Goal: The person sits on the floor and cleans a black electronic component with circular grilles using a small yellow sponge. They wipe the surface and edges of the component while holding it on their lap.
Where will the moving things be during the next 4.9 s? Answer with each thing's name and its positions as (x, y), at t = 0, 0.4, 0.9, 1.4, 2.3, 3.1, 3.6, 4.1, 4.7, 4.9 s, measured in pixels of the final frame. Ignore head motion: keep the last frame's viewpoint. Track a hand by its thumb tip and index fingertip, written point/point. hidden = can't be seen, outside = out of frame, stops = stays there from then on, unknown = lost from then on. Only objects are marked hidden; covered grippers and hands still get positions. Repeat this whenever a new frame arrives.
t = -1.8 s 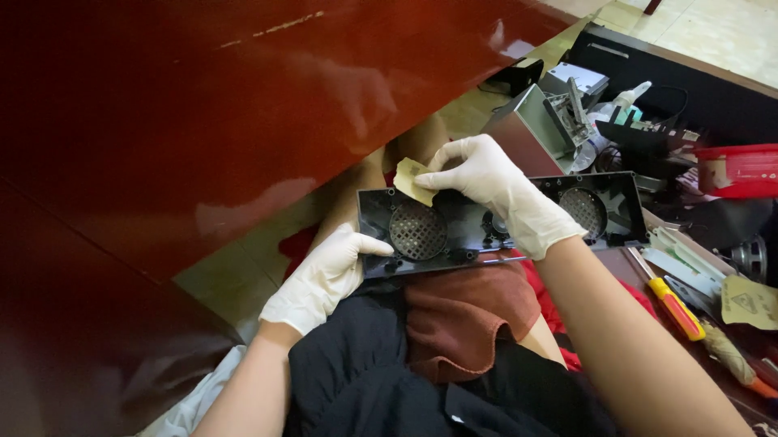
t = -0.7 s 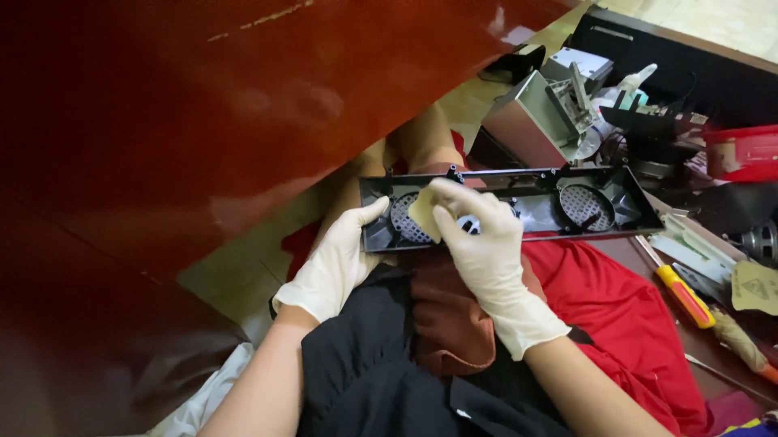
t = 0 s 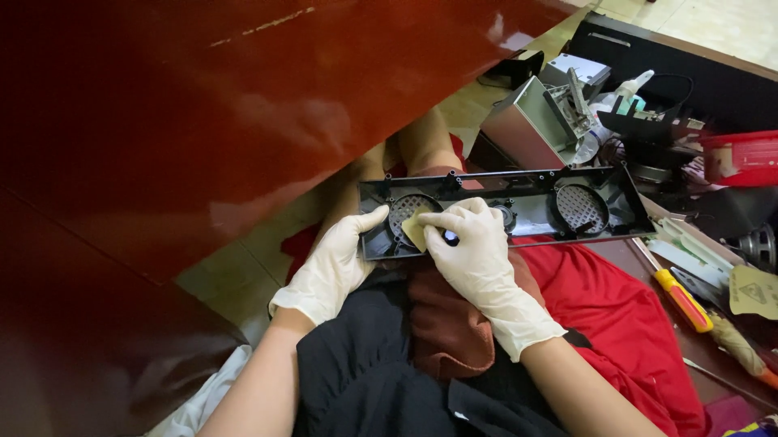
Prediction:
small yellow sponge: (416, 228) (414, 221) (415, 222) (502, 182) (465, 223) (469, 213) (463, 218) (466, 220) (475, 219) (454, 227)
right hand: (429, 230)/(421, 221) (425, 228)/(421, 214) (425, 226)/(420, 223) (504, 202)/(511, 179) (468, 233)/(461, 212) (464, 224)/(459, 199) (471, 227)/(461, 204) (472, 226)/(470, 198) (482, 219)/(477, 195) (462, 229)/(450, 209)

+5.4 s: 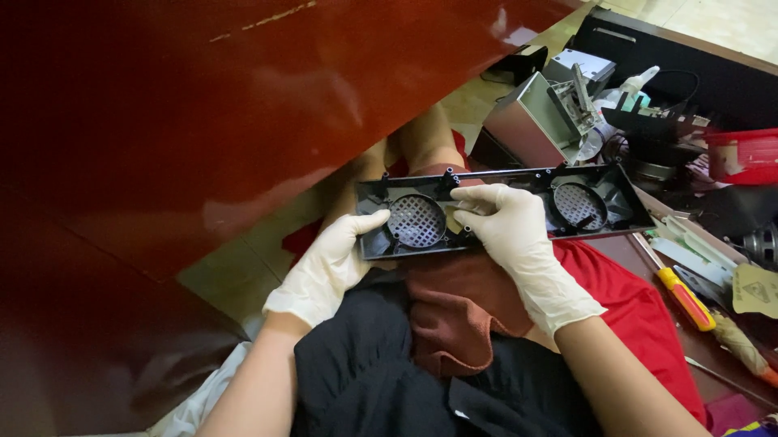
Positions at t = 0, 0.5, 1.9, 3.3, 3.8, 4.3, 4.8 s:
black speaker housing with circular grilles: (501, 212) (471, 215) (464, 210) (459, 204) (458, 202) (439, 203) (449, 205)
small yellow sponge: (457, 218) (436, 220) (465, 208) (556, 197) (557, 201) (541, 218) (545, 221)
left hand: (389, 211)/(389, 213) (356, 198)/(323, 207) (480, 264)/(430, 175) (511, 254)/(489, 153) (520, 255)/(491, 165) (540, 245)/(481, 160) (543, 254)/(500, 163)
right hand: (455, 220)/(453, 194) (438, 221)/(432, 199) (457, 204)/(452, 185) (553, 194)/(566, 184) (564, 206)/(579, 194) (541, 214)/(554, 207) (551, 214)/(565, 212)

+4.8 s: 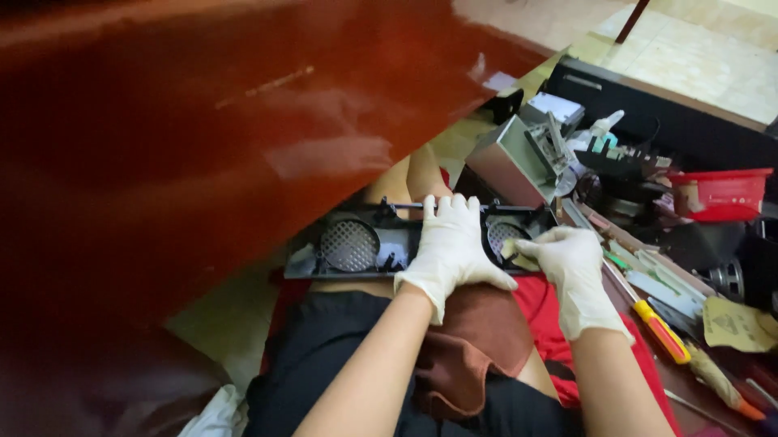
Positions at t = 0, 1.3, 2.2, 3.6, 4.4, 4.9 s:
black speaker housing with circular grilles: (425, 243) (424, 241) (423, 242) (424, 243) (420, 242) (412, 225)
small yellow sponge: (518, 254) (495, 237) (500, 237) (502, 238) (493, 228) (497, 198)
left hand: (515, 289)/(472, 202) (503, 274)/(470, 206) (503, 277)/(470, 210) (501, 278)/(469, 210) (496, 266)/(458, 199) (465, 213)/(443, 168)
right hand: (523, 248)/(536, 245) (505, 227)/(517, 208) (492, 253)/(494, 233) (490, 255)/(495, 243) (496, 234)/(502, 219) (492, 198)/(518, 187)

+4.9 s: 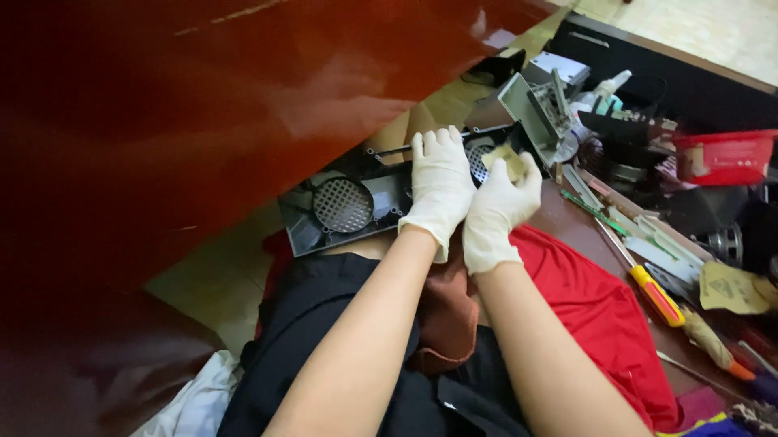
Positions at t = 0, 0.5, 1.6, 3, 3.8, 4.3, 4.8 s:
black speaker housing with circular grilles: (413, 188) (396, 190) stops
small yellow sponge: (503, 161) (494, 161) (484, 175) (485, 174) (478, 176) (484, 173) (473, 178)
left hand: (469, 177)/(449, 127) (466, 196)/(429, 121) (476, 197)/(433, 123) (474, 199)/(432, 127) (472, 198)/(431, 126) (474, 202)/(432, 127) (467, 194)/(431, 127)
right hand: (499, 161)/(527, 150) (501, 150)/(509, 157) (489, 163)/(490, 170) stops

